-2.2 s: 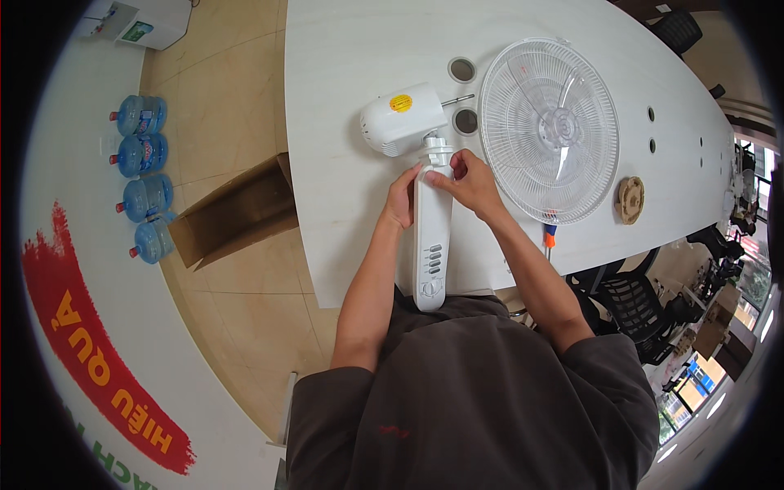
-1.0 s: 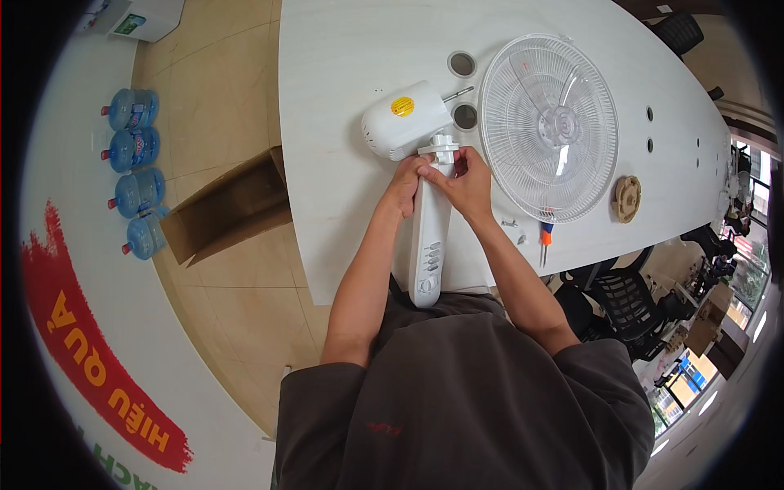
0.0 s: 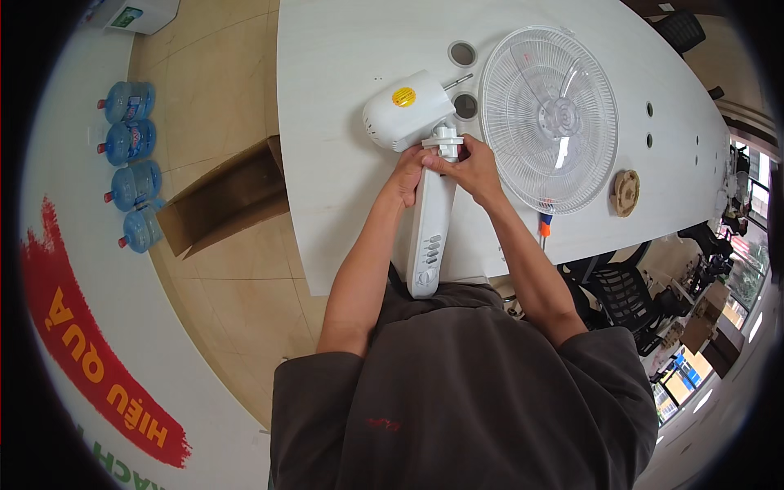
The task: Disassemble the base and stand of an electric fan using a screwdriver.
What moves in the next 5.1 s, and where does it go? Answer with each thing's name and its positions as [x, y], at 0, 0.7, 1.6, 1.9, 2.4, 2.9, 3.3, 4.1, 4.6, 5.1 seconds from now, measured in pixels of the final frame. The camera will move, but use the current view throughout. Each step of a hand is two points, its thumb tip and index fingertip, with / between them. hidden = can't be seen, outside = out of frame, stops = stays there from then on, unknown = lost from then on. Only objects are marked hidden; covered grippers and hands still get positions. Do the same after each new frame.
white fan column with motor head: [434, 190] [434, 188] [424, 193] [425, 194] [435, 215] [443, 248] [440, 238] [441, 228] [439, 221] [438, 217]
left hand: [437, 149]/[446, 145] [438, 143]/[444, 142] [426, 138]/[429, 144] [419, 152]/[419, 156] [426, 266]/[449, 259] [441, 265]/[464, 265] [445, 264]/[457, 263] [456, 271]/[462, 267] [464, 272]/[467, 264] [465, 274]/[467, 265]
right hand: [425, 163]/[453, 159] [433, 158]/[452, 152] [422, 294]/[438, 234] [407, 282]/[434, 236] [437, 265]/[458, 228] [464, 319]/[458, 300] [460, 309]/[455, 295] [470, 304]/[471, 297] [481, 301]/[483, 293] [486, 298]/[487, 293]

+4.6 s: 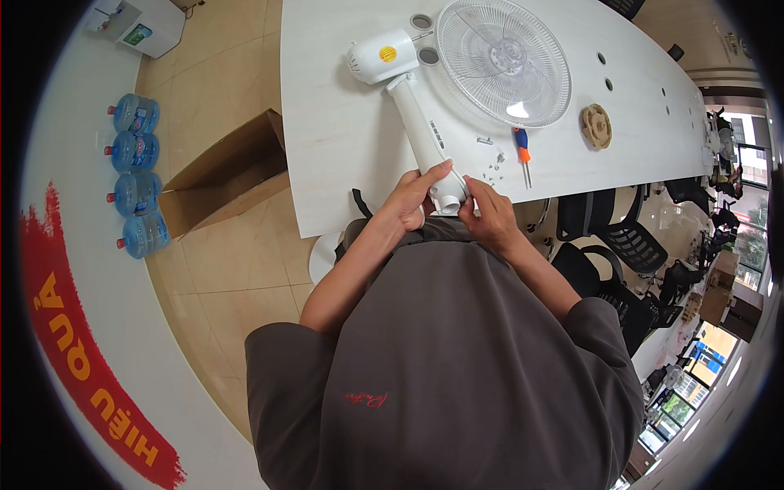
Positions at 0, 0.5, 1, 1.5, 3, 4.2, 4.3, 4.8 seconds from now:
right hand: [470, 200]/[468, 178] [475, 194]/[472, 176] [466, 202]/[464, 190] [460, 188]/[453, 169] [482, 185]/[478, 176] [485, 192]/[483, 177] [484, 193]/[483, 178] [453, 134]/[452, 124]

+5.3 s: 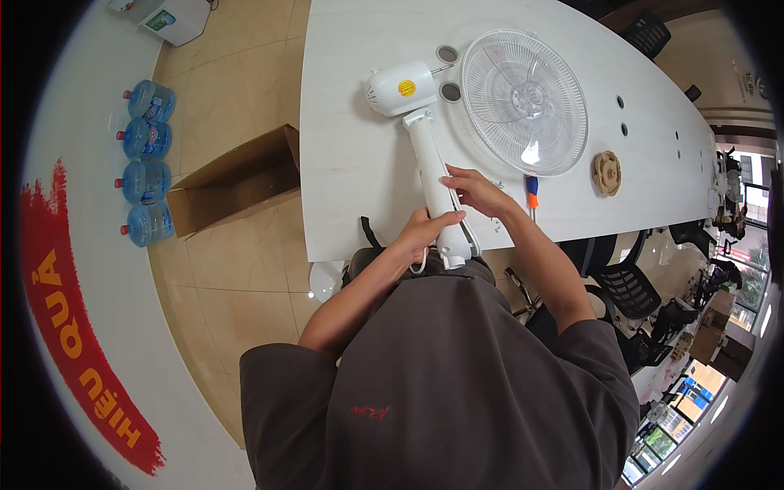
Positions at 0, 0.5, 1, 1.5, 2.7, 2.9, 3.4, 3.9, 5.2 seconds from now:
white fan column with motor head: [425, 152] [428, 148] [429, 148] [433, 150] [446, 154] [449, 154] [449, 159] [447, 162] [429, 154]
left hand: [461, 213]/[457, 214] [462, 207]/[458, 210] [471, 212]/[465, 206] [464, 231]/[428, 213] [440, 215]/[430, 206] [453, 224]/[445, 212] [454, 248]/[445, 212] [456, 252]/[441, 212] [439, 254]/[442, 218]
right hand: [444, 180]/[442, 170] [446, 175]/[445, 165] [452, 179]/[450, 170] [456, 191]/[441, 197] [444, 182]/[456, 159] [448, 186]/[453, 163] [448, 185]/[445, 165] [437, 192]/[447, 171] [419, 175]/[440, 163]

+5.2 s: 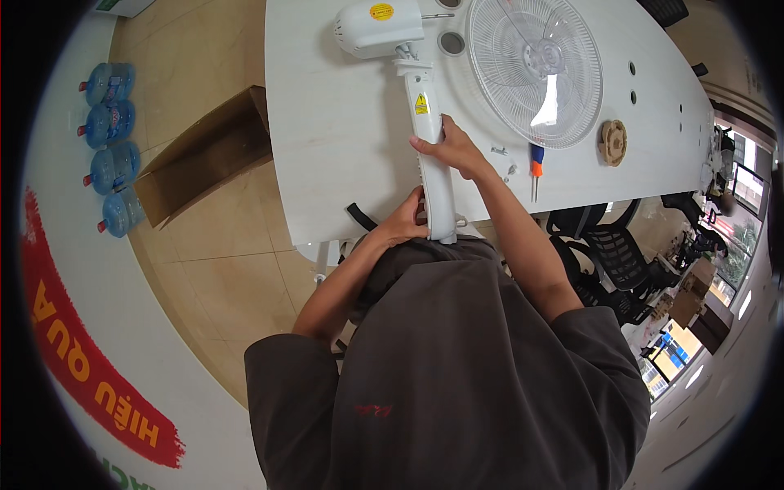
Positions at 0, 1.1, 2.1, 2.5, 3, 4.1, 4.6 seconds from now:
left hand: [435, 231]/[437, 186] [440, 213]/[423, 187] [419, 206]/[407, 191] [432, 182]/[417, 177] [417, 170]/[410, 173] [408, 182]/[402, 181] [403, 178]/[392, 179]
right hand: [411, 142]/[435, 123] [438, 235]/[432, 190] [470, 215]/[460, 187] [454, 220]/[455, 182] [441, 165]/[443, 134] [436, 175]/[435, 143] [434, 177]/[433, 145]

